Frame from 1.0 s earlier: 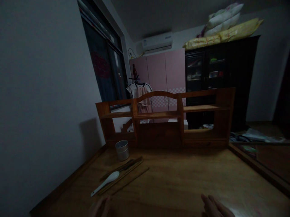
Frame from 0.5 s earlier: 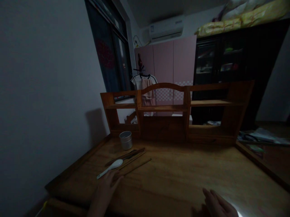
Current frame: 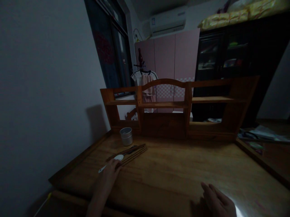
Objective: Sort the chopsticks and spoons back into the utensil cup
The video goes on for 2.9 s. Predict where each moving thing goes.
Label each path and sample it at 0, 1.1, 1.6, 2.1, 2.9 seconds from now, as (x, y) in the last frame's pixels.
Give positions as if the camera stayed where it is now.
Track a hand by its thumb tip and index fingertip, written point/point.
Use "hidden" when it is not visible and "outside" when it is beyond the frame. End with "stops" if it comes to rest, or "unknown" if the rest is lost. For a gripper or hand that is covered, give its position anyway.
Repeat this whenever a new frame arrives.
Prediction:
right hand: (202, 185)/(203, 187) (203, 185)/(204, 193) (203, 186)/(203, 190) (203, 185)/(203, 189) (203, 186)/(204, 187)

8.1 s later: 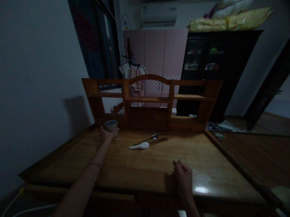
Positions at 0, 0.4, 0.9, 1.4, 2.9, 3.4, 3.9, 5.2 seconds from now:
metal utensil cup: (111, 128) (131, 124) (165, 147) hidden (173, 134) stops
bunch of wooden chopsticks: (153, 142) (153, 142) (153, 142) (153, 142) (154, 142) (155, 143) (155, 142) (160, 138)
left hand: (119, 128)/(104, 125) (136, 127)/(126, 118) (170, 158)/(163, 134) (155, 140)/(155, 135) (150, 144)/(147, 143) (150, 143)/(147, 142) (149, 141)/(147, 141) (150, 139)/(151, 143)
right hand: (174, 161)/(178, 170) (174, 161)/(180, 170) (166, 160)/(174, 145) unknown

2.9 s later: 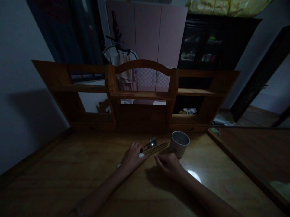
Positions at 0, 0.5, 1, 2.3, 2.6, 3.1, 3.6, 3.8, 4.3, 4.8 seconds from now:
bunch of wooden chopsticks: (152, 150) (153, 151) (154, 151) (161, 148) stops
left hand: (148, 154)/(144, 152) (148, 153)/(144, 151) (146, 151)/(144, 150) (148, 152)/(149, 155) (152, 155)/(151, 154) (151, 155)/(152, 152) (150, 156)/(151, 153) (150, 156)/(151, 153) (150, 156)/(153, 151) (151, 156)/(153, 151)
right hand: (157, 159)/(162, 167) (156, 159)/(161, 167) (155, 160)/(159, 168) (160, 150)/(157, 155) (160, 149)/(159, 158) stops

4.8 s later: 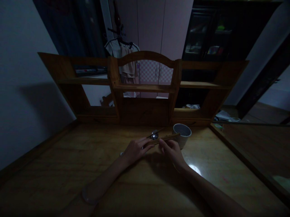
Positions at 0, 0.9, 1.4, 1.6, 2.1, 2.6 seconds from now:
bunch of wooden chopsticks: (162, 140) (152, 132) (158, 134) (158, 135) (156, 129) (147, 135)
left hand: (153, 146)/(154, 142) (156, 144)/(158, 139) (158, 148)/(161, 145) (157, 148)/(161, 146) (153, 144)/(157, 142) (136, 140)/(138, 138)
right hand: (161, 140)/(160, 148) (164, 140)/(160, 136) (160, 144)/(156, 142) (160, 143)/(156, 144) (161, 142)/(156, 139) (158, 146)/(157, 150)

